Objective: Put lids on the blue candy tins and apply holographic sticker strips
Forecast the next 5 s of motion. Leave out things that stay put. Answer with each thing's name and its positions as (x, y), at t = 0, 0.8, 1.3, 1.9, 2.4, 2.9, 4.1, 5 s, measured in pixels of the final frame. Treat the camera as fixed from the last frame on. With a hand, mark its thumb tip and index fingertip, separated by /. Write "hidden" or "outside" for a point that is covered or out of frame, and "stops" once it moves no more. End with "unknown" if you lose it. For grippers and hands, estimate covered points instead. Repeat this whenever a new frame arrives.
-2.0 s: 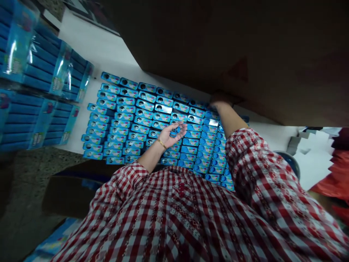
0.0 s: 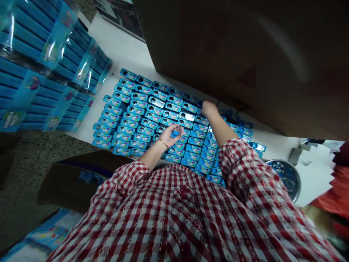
handful of small blue lids: (175, 134) (176, 136) (173, 135) (181, 150) (166, 149) (162, 140) hidden hidden
left hand: (177, 124)/(178, 125) (176, 123)/(181, 125) (171, 120)/(180, 124) (185, 141)/(187, 143) (169, 141)/(171, 139) (160, 129)/(164, 129) (148, 127)/(156, 127) (163, 141)/(167, 140)
right hand: (200, 113)/(201, 107) (193, 122)/(193, 120) (197, 119)/(200, 112) (189, 142)/(187, 138) (192, 101)/(192, 99) unknown

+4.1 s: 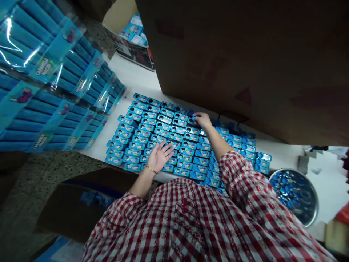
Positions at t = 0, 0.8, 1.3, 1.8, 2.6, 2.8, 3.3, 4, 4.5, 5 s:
handful of small blue lids: hidden hidden hidden (259, 180) (172, 162) (167, 161) (164, 157) (169, 161) (166, 160) (165, 156)
left hand: (159, 142)/(167, 142) (173, 155)/(177, 154) (199, 163)/(201, 162) (210, 163)/(217, 168) (176, 155)/(178, 152) (170, 155)/(173, 150) (166, 146)/(166, 147) (172, 152)/(171, 154) (169, 153)/(171, 150) (166, 146)/(167, 148)
right hand: (192, 118)/(192, 115) (269, 165)/(275, 161) unknown

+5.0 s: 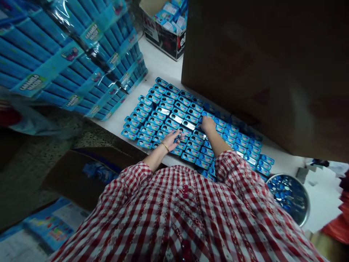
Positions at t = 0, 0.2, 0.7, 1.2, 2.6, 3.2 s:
handful of small blue lids: (178, 139) (180, 140) (176, 140) (178, 142) (180, 149) (172, 146)
left hand: (180, 130)/(181, 132) (183, 130)/(182, 132) (179, 134)/(182, 134) (183, 136)/(185, 135) (184, 145)/(186, 140) (175, 142)/(178, 138)
right hand: (199, 126)/(201, 121) (185, 135)/(185, 133) (198, 133)/(199, 131) (195, 132)/(198, 127) (185, 143)/(184, 143) (190, 144)/(193, 137)

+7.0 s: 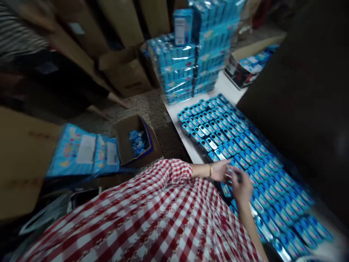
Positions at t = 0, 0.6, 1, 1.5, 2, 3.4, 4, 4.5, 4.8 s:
handful of small blue lids: hidden (193, 136) (188, 132) (193, 135) (194, 133) (195, 132) (201, 137) (200, 131) (204, 132)
left hand: (231, 160)/(235, 169) (199, 133)/(200, 135) (194, 130)/(194, 130) (200, 135)/(199, 135) (198, 132)/(201, 132) (198, 131)/(200, 130) (206, 134)/(205, 134) (202, 124)/(204, 129) (205, 123)/(208, 128)
right hand: (211, 159)/(212, 154) (213, 143)/(213, 143) (203, 143)/(209, 141) (198, 133)/(199, 135) (208, 141)/(215, 140) (212, 135)/(216, 134) (213, 134)/(211, 135) (218, 135)/(224, 132) (208, 131)/(208, 131)

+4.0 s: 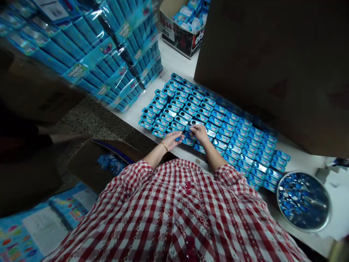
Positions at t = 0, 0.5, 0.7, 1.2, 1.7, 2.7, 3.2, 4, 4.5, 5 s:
handful of small blue lids: (178, 138) (175, 133) (179, 130) hidden hidden hidden hidden hidden hidden hidden
handful of small blue lids: hidden hidden hidden hidden hidden hidden (296, 190) (182, 125) (178, 120) (180, 121)
left hand: (182, 133)/(182, 133) (173, 124)/(177, 127) (175, 121)/(180, 124) (173, 126)/(177, 128) (175, 124)/(179, 127) (213, 139)/(215, 141) (221, 139)/(222, 142) (182, 116)/(186, 119) (178, 111)/(181, 113) (183, 113)/(183, 115)
right hand: (189, 128)/(187, 129) (193, 123)/(197, 117) (183, 127)/(182, 126) (200, 116)/(200, 114) (196, 116)/(200, 110) (271, 181)/(281, 186) (296, 185)/(302, 184) (205, 117)/(201, 116) (201, 111)/(203, 107) (182, 116)/(181, 114)

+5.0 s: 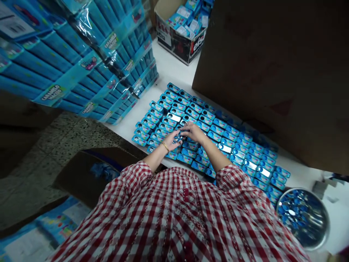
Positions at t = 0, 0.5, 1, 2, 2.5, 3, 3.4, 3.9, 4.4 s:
handful of small blue lids: (177, 139) (181, 137) (180, 136) (181, 132) (184, 133) (179, 129) (176, 129) (171, 129) (169, 125)
left hand: (181, 130)/(181, 132) (183, 130)/(185, 131) (183, 127)/(180, 128) (183, 123)/(185, 125) (186, 121)/(187, 126) (181, 124)/(184, 124) (183, 121)/(181, 125) (175, 125)/(177, 121) (171, 117)/(172, 117)
right hand: (179, 134)/(178, 131) (203, 121)/(203, 119) (203, 119)/(205, 113) (204, 113)/(207, 109) (189, 123)/(189, 124) (205, 107)/(209, 103) (191, 112)/(191, 109) (196, 99)/(196, 97) (193, 100)/(195, 95)

